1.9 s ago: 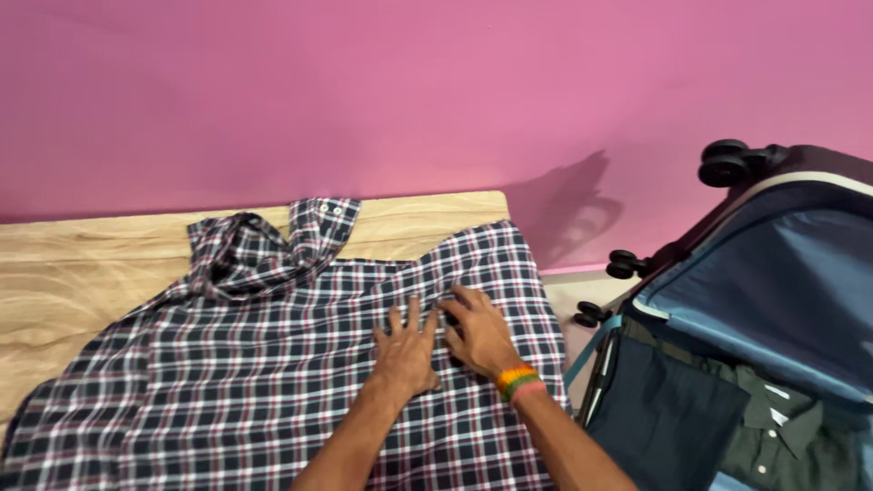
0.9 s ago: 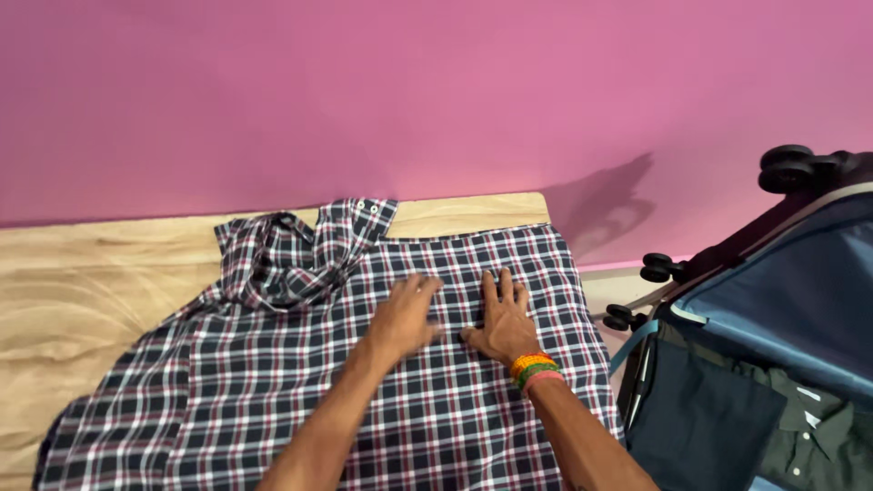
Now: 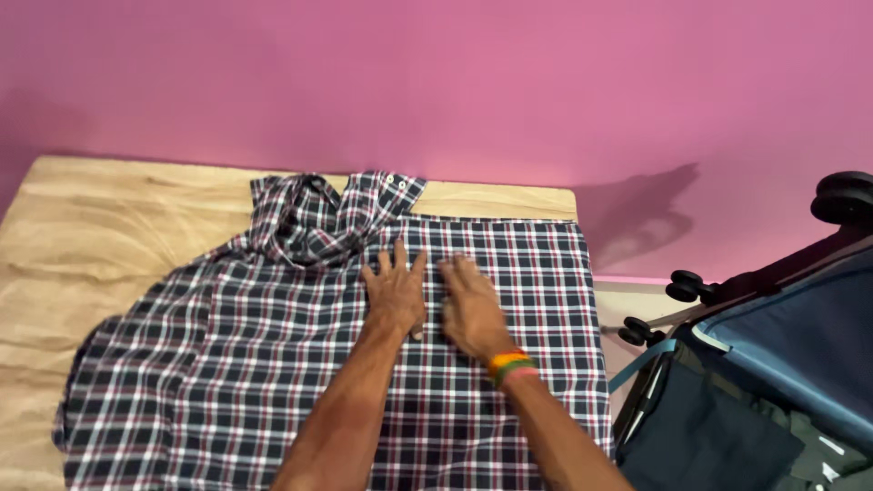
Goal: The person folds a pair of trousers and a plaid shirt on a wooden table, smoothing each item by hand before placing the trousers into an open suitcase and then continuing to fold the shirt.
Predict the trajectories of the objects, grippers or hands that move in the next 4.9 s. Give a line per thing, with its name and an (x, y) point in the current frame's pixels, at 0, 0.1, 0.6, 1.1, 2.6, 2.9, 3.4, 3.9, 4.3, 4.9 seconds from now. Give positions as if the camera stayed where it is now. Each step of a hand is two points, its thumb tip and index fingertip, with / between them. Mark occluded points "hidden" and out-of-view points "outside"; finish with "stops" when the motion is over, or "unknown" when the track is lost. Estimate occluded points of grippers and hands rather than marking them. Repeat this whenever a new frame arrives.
plaid shirt: (348, 389) (349, 391) (357, 395) (362, 401) (366, 364) (354, 347) (358, 345) (346, 330) (343, 340) (362, 364)
left hand: (415, 334)/(422, 250) (416, 329)/(414, 248) (416, 328)/(371, 268) (267, 273)/(258, 245) (270, 292)/(281, 242) (269, 275)/(272, 213) (278, 272)/(285, 223) (276, 287)/(275, 212) (278, 289)/(273, 210) (280, 282)/(302, 232)
right hand: (451, 304)/(448, 264) (440, 304)/(440, 268) (483, 288)/(499, 263) (345, 305)/(380, 266) (320, 311)/(382, 245) (342, 216)/(384, 225) (318, 173)/(322, 171) (299, 133)/(313, 124) (338, 118)/(357, 110) (347, 292)/(376, 267)

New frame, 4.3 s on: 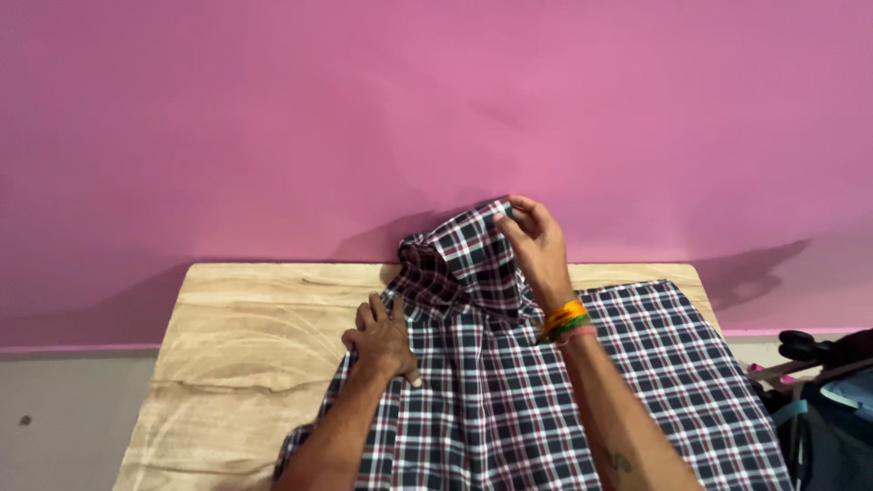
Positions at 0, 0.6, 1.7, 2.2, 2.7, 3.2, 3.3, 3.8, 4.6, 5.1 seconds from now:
plaid shirt: (518, 450) (515, 464) (495, 471) outside (510, 486) (530, 475) (538, 488) (524, 483) (504, 482) (471, 461)
left hand: (417, 386)/(396, 298) (412, 375)/(427, 319) (515, 465)/(520, 378) (508, 458)/(528, 376) (511, 455)/(510, 407) outside/(318, 463) outside/(258, 479) (291, 475)/(275, 468) outside/(392, 458) outside
right hand: (503, 220)/(509, 206) (485, 383)/(506, 352) (544, 424)/(557, 372) (605, 407)/(617, 360) (590, 407)/(599, 363) (513, 465)/(518, 429) (485, 490)/(487, 435) outside/(472, 473) outside outside

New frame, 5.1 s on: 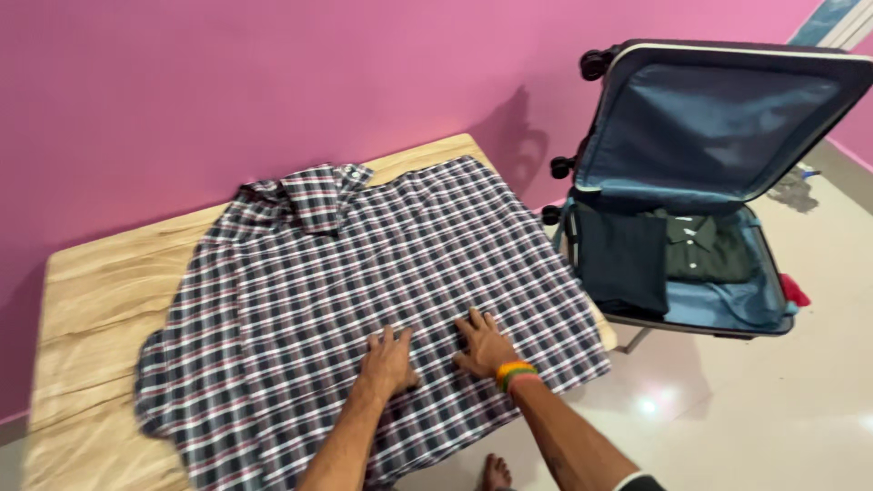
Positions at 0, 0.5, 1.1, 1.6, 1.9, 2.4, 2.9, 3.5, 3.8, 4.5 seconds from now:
plaid shirt: (362, 321) (379, 317) (388, 325) (384, 321) (385, 318) (383, 321) (375, 323) (367, 335) (375, 327) (366, 334)
left hand: (415, 385)/(408, 331) (468, 381)/(470, 324) (429, 338)/(414, 290) (393, 298)/(380, 251) (403, 312)/(376, 241) (401, 315)/(372, 246) (383, 301)/(387, 271) (470, 311)/(479, 276) (476, 308)/(490, 273) (481, 300)/(492, 264)
right hand: (456, 357)/(460, 318) (519, 324)/(531, 293) (514, 300)/(523, 274) (407, 274)/(400, 244) (453, 245)/(455, 219) (458, 250)/(463, 224) (482, 280)/(477, 258) (535, 253)/(549, 244) (536, 250)/(537, 237) (559, 259)/(558, 255)

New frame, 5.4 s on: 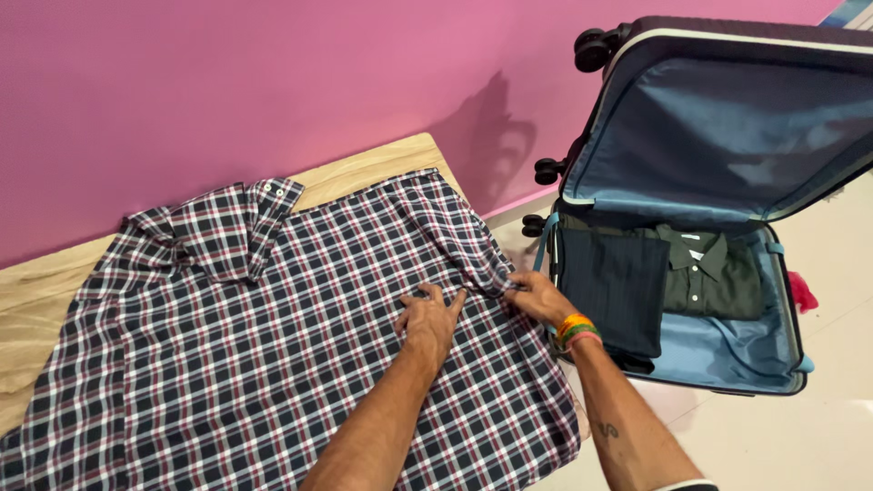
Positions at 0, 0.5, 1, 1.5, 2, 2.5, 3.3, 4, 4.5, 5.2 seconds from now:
plaid shirt: (286, 389) (279, 391) (284, 387) (283, 382) (274, 379) (280, 365) (284, 386) (312, 375) (313, 381) (287, 394)
left hand: (433, 346)/(462, 288) (434, 340)/(460, 290) (427, 339)/(463, 288) (415, 361)/(419, 260) (428, 368)/(411, 262) (419, 368)/(415, 281) (390, 380)/(363, 311) outside/(252, 442) outside outside
right hand: (508, 295)/(504, 282) (500, 290)/(504, 289) (517, 274)/(517, 265) (466, 239)/(468, 220) (431, 193)/(444, 161) (377, 243)/(370, 221) (460, 296)/(463, 268) (375, 441)/(349, 405) outside/(290, 486) outside/(311, 489)

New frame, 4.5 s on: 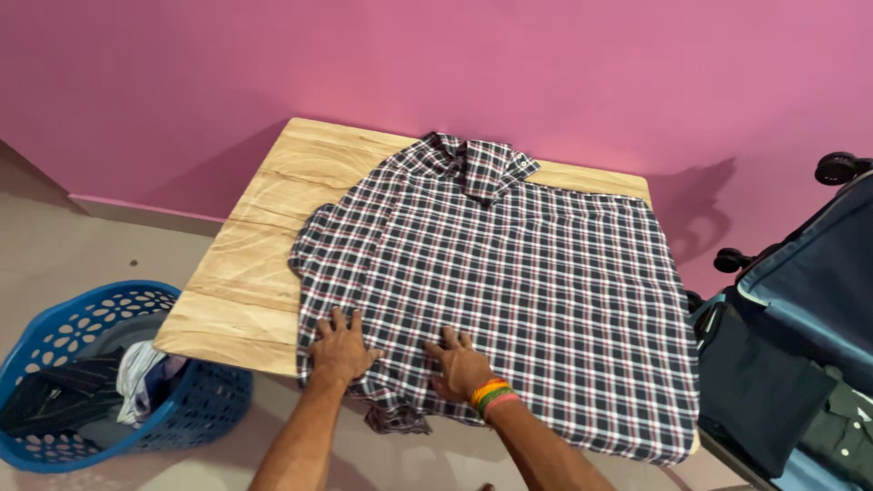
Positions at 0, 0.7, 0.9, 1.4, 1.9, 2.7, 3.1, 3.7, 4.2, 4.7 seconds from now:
plaid shirt: (484, 286) (475, 277) (472, 275) (501, 281) (481, 286) (483, 290) (478, 287) (480, 290) (471, 287) (467, 291)
left hand: (383, 352)/(354, 310) (337, 349)/(311, 328) (340, 362)/(319, 358) (361, 345)/(357, 333) (348, 356)/(352, 353) (362, 372)/(370, 368) (362, 334)/(360, 329) (395, 320)/(400, 329) (400, 317)/(403, 306) (407, 307)/(410, 318)
right hand: (438, 383)/(430, 345) (438, 381)/(445, 353) (460, 401)/(465, 394) (436, 416)/(441, 403) (442, 408)/(455, 401) (464, 405)/(462, 416) (432, 407)/(427, 410) (447, 369)/(440, 369) (440, 342)/(439, 337) (434, 316)/(425, 319)

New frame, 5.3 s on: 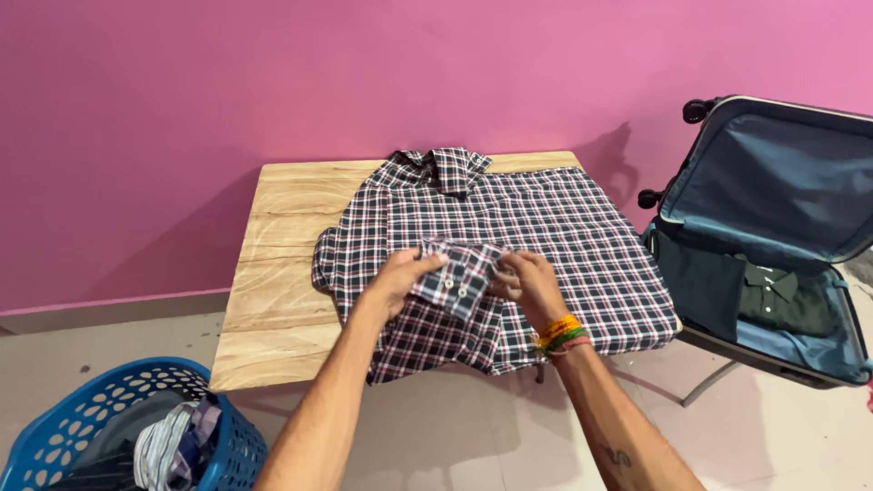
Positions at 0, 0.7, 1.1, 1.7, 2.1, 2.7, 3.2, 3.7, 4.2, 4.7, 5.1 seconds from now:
plaid shirt: (480, 266) (464, 264) (464, 277) (469, 283) (463, 282) (463, 281) (470, 264) (473, 268) (464, 261) (469, 271) (465, 265)
left hand: (447, 261)/(446, 264) (467, 177)/(471, 204) (447, 259)/(426, 246) (453, 260)/(440, 256) (421, 273)/(415, 278) (404, 322)/(393, 326) (397, 344)/(385, 347) (367, 366)/(359, 344) (416, 353)/(420, 326) (438, 345)/(442, 311) (434, 347)/(442, 293)
right hand: (504, 253)/(506, 253) (500, 202)/(500, 198) (517, 194)/(518, 201) (508, 221)/(511, 206) (501, 261)/(505, 242) (474, 324)/(470, 304) (485, 349)/(506, 337) (498, 370)/(514, 341) (439, 360)/(446, 331) (451, 339)/(453, 313) (501, 309)/(514, 287)

